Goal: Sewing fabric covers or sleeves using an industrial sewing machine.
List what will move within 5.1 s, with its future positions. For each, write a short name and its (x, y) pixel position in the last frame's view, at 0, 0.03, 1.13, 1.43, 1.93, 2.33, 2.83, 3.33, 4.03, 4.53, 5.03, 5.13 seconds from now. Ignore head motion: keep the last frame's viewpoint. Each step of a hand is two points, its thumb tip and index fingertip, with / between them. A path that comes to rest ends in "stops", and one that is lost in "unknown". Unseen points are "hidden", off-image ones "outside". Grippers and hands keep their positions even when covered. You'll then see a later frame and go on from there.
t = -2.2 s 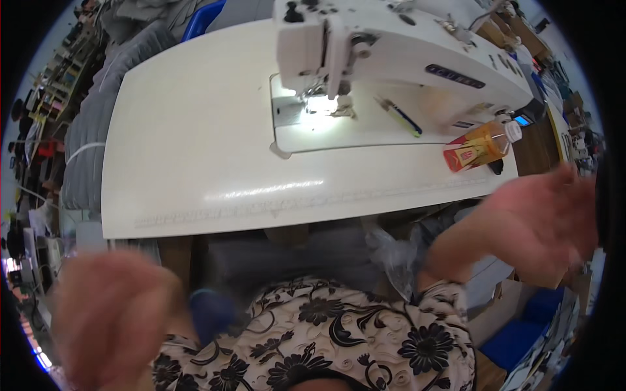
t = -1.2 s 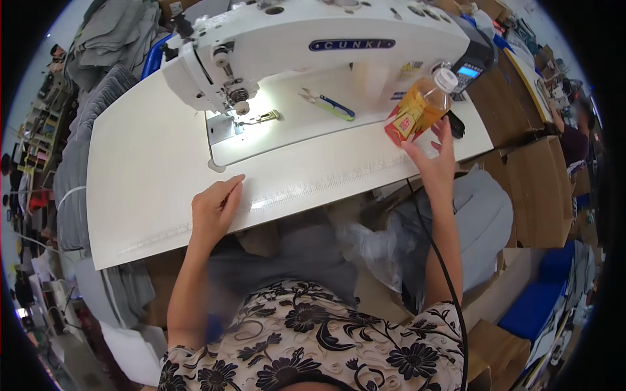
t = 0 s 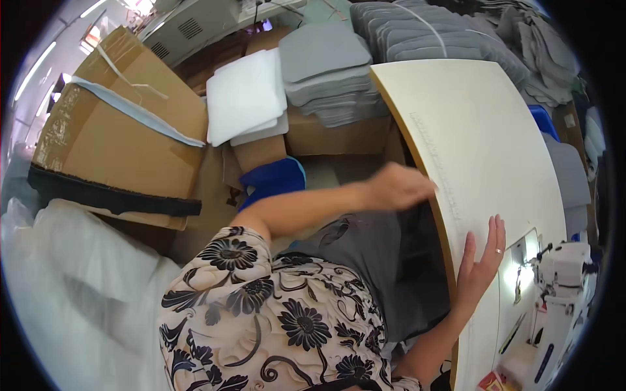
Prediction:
plain light grey fabric panel: (323, 50) (323, 50) (324, 48) (304, 34) (515, 79) (466, 176) (475, 204) (472, 188) stops
white foam padding sheet: (245, 95) (245, 95) (245, 95) (245, 95) (245, 95) (245, 95) (245, 95) (245, 95) (217, 102) (402, 47) (444, 172) (443, 171)
left hand: (431, 193)/(435, 189) (416, 174)/(419, 170) (329, 72)/(326, 77) (278, 21)/(278, 25) (510, 12)/(510, 10) (448, 86)/(450, 77) (470, 235)/(492, 221) (478, 272)/(490, 266) (219, 118)/(216, 108) outside (458, 80)/(456, 72) (457, 79)/(455, 70)
right hand: (472, 234)/(489, 218) (471, 231)/(489, 213) (460, 234)/(476, 215) (450, 233)/(470, 218) (507, 267)/(518, 252) (484, 269)/(502, 258) (439, 309)/(452, 305) (470, 331)/(477, 317) (482, 266)/(493, 246) (480, 275)/(495, 265) (470, 292)/(487, 280) (469, 291)/(486, 279)

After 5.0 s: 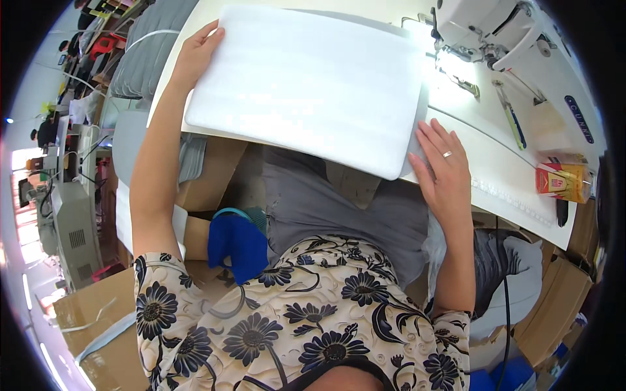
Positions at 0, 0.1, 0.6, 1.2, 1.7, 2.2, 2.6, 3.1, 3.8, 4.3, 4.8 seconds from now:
white foam padding sheet: (308, 88) (307, 87) (300, 107) (299, 107) (280, 85) (280, 85) (280, 85) (280, 85) (280, 85) (277, 67) (275, 49)
grey fabric panel with seam: (518, 288) (518, 288) (518, 288) (518, 288) (518, 288) (517, 278) (418, 289) (332, 180) (266, 108) (262, 128) (274, 124)
left hand: (223, 31)/(222, 24) (223, 31)/(220, 25) (221, 52)/(210, 34) (357, 115)/(356, 75) (322, 104)/(333, 71) (298, 83)/(310, 55) (369, 267)/(397, 250) unknown
right hand: (416, 157)/(419, 132) (414, 158)/(417, 133) (400, 175)/(404, 147) (398, 169)/(402, 141) (446, 252)/(448, 249) (478, 302)/(488, 294) (414, 303)/(412, 285) (366, 128)/(368, 105) (379, 155)/(381, 135) (386, 84)/(394, 78) (391, 77)/(388, 68)

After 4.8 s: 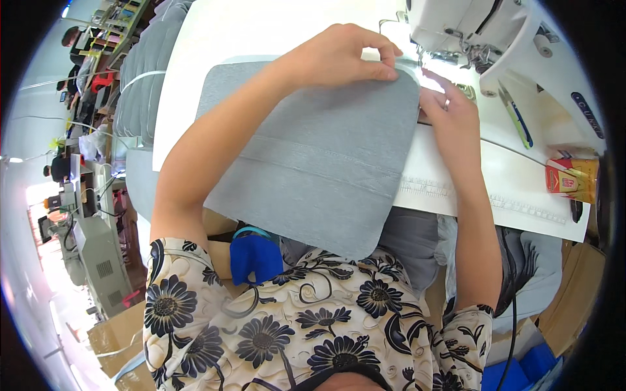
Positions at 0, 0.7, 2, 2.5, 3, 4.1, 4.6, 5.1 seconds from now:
grey fabric panel with seam: (308, 156) (306, 157) (308, 151) (316, 132) (317, 127) (326, 115) (331, 120) (333, 125)
left hand: (393, 77)/(387, 68) (400, 77)/(391, 71) (403, 76)/(399, 70) (404, 50)/(401, 40) (403, 44)/(390, 35) (367, 183)/(388, 172) (368, 188)/(391, 180) (373, 192)/(392, 183)
right hand: (420, 90)/(415, 78) (418, 88)/(413, 85) (418, 141)/(411, 121) (425, 114)/(418, 97) (432, 102)/(420, 84) (400, 181)/(385, 177) (399, 184)/(388, 181) (415, 195)/(415, 179)

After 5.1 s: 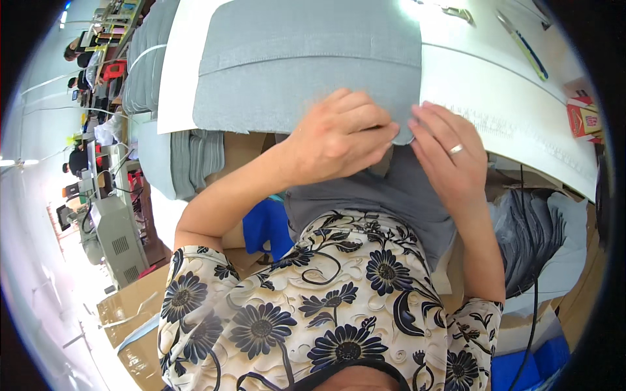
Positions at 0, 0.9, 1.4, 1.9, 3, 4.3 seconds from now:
grey fabric panel with seam: (311, 61) (311, 76) (302, 59) (296, 51) (293, 30) (293, 27)
left hand: (375, 144)/(394, 129) (413, 63)/(418, 45) (407, 46)/(409, 27) (408, 51)/(410, 34) (404, 28)/(402, 12) (387, 74)/(407, 59)
right hand: (424, 144)/(422, 123) (437, 163)/(431, 150) (431, 143)/(423, 123) (424, 126)/(418, 111) (425, 98)/(417, 82) (437, 70)/(421, 51)

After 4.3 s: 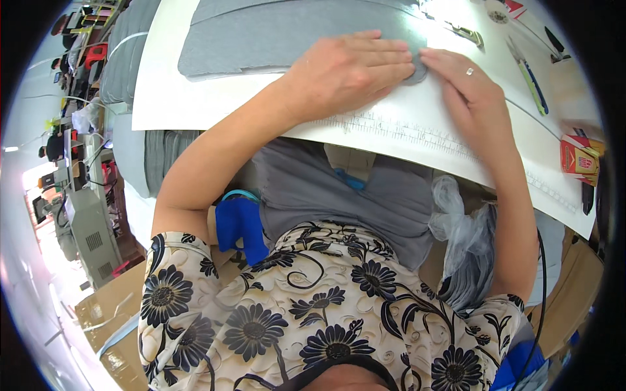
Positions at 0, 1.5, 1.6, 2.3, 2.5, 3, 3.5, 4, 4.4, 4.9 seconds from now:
grey fabric panel with seam: (298, 20) (261, 14) (260, 15) (243, 13) (280, 12) (282, 35) (292, 59) (308, 98) (325, 93) (326, 69)
left hand: (389, 80)/(412, 68) (395, 35)/(408, 25) (395, 33)/(406, 25) (385, 16)/(371, 14) (407, 25)/(408, 17) (416, 26)/(413, 19) (412, 32)/(414, 28) (429, 42)/(416, 34) (429, 26)/(417, 22) (331, 165)/(370, 125)
right hand: (439, 82)/(426, 61) (451, 52)/(428, 29) (451, 50)/(428, 27) (450, 54)/(436, 37) (444, 56)/(426, 35) (444, 61)/(422, 34) (445, 57)/(428, 38) (447, 57)/(439, 42) (454, 53)/(443, 35) (361, 132)/(350, 116)

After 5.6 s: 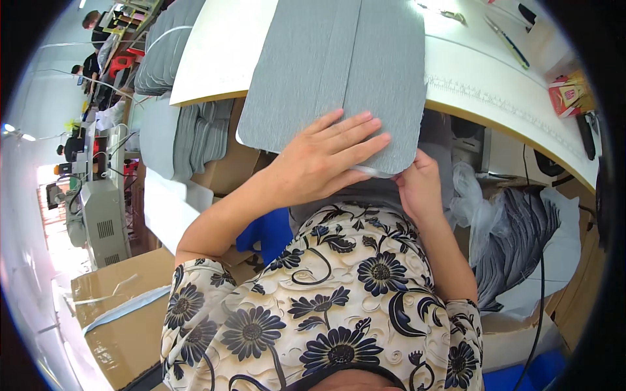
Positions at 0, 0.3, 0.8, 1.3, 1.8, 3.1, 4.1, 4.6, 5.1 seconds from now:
grey fabric panel with seam: (344, 73) (341, 71) (339, 65) (338, 78) (338, 87) (339, 100) (341, 71) (345, 48) (341, 51)
left hand: (359, 177)/(386, 140) (356, 161)/(377, 140) (366, 178)/(384, 150) (367, 177)/(387, 161) (368, 180)/(387, 165) (419, 62)/(419, 41) (419, 79)/(417, 56) (412, 88)/(419, 63) (414, 91)/(419, 64)
right hand: (397, 151)/(385, 142) (395, 151)/(379, 145) (398, 156)/(383, 147) (392, 165)/(383, 156) (404, 159)/(392, 171) (404, 228)/(408, 228) (421, 200)/(423, 192) (432, 174)/(430, 158) (430, 177)/(426, 162)

